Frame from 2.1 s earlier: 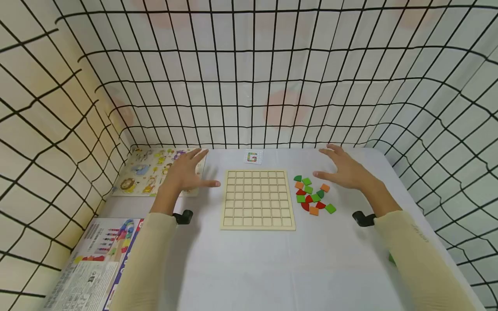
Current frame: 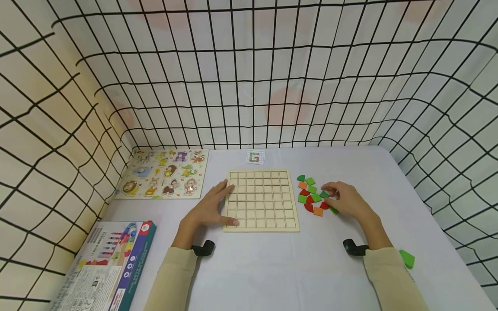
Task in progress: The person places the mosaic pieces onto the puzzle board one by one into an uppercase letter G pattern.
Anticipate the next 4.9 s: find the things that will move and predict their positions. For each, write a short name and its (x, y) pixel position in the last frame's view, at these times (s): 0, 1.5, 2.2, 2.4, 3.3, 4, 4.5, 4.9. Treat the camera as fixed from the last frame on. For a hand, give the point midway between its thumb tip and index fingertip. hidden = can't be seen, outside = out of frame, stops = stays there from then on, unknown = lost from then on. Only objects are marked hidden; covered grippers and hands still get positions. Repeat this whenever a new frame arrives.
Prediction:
dark green quarter-circle tile: (324, 194) (270, 181) (247, 180) (243, 181) stops
right hand: (326, 195) (273, 184) (250, 183) (248, 183) (246, 181) (254, 180) (289, 180) (317, 184)

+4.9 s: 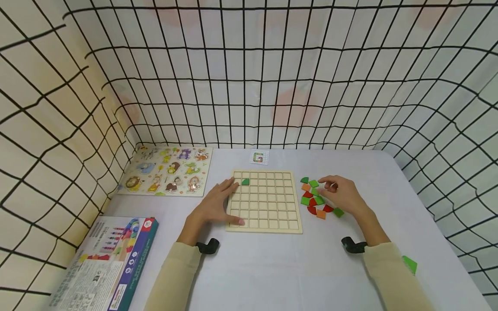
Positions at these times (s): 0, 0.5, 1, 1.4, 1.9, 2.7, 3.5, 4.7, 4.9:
light green square tile: (319, 200) (319, 200) (318, 199) (319, 195) (306, 188) (271, 183) (255, 181) stops
right hand: (321, 187) (324, 201) (324, 200) (324, 197) (309, 190) (275, 184) (259, 181) (277, 181) (288, 182)

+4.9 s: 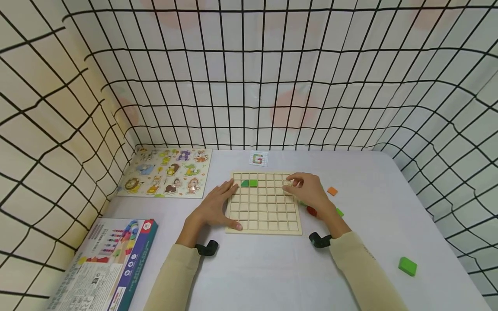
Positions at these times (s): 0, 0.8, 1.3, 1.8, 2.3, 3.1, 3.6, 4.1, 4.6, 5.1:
orange square tile: (332, 191) (332, 191) (332, 191) (333, 190) (324, 184) (289, 179) (272, 182) (264, 183) stops
right hand: (288, 183) (329, 189) (336, 192) (337, 192) (328, 185) (294, 180) (276, 182) (268, 182) (265, 182) (272, 179)

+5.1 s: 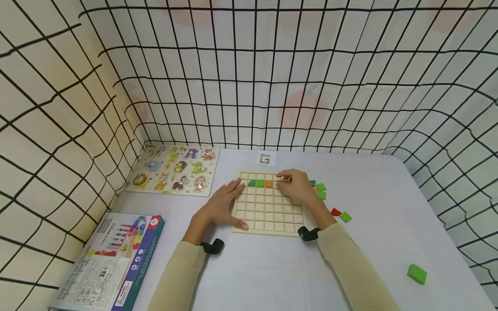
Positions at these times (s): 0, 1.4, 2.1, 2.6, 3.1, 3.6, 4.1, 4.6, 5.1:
dark green quarter-circle tile: (313, 183) (310, 182) (311, 181) (312, 178) (297, 179) (280, 181) (277, 182) stops
right hand: (279, 180) (316, 183) (314, 181) (314, 180) (300, 181) (283, 181) (279, 183) (279, 183) (289, 180)

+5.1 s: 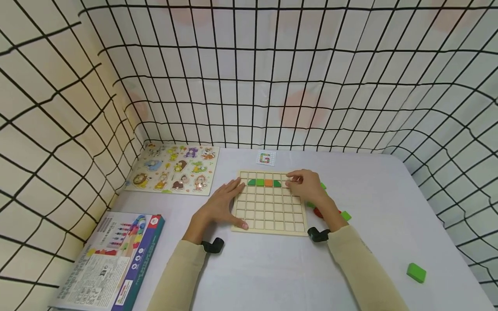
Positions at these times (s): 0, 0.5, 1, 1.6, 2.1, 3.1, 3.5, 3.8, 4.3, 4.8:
light green square tile: (323, 185) (323, 185) (323, 185) (324, 184) (326, 184) (298, 184) (279, 186) (268, 187) (256, 189) (251, 188)
right hand: (289, 179) (314, 181) (327, 186) (327, 186) (330, 186) (301, 186) (284, 187) (271, 188) (259, 190) (255, 189)

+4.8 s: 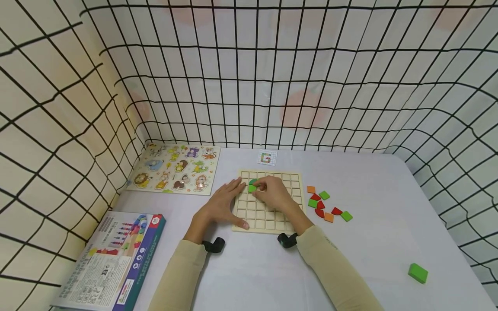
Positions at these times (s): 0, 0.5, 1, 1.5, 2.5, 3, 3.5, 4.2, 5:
orange square tile: (311, 189) (311, 189) (311, 189) (311, 189) (311, 187) (311, 188) (307, 188) (283, 192) (258, 195)
right hand: (255, 189) (258, 188) (269, 188) (300, 191) (314, 188) (316, 189) (312, 189) (287, 192) (261, 194)

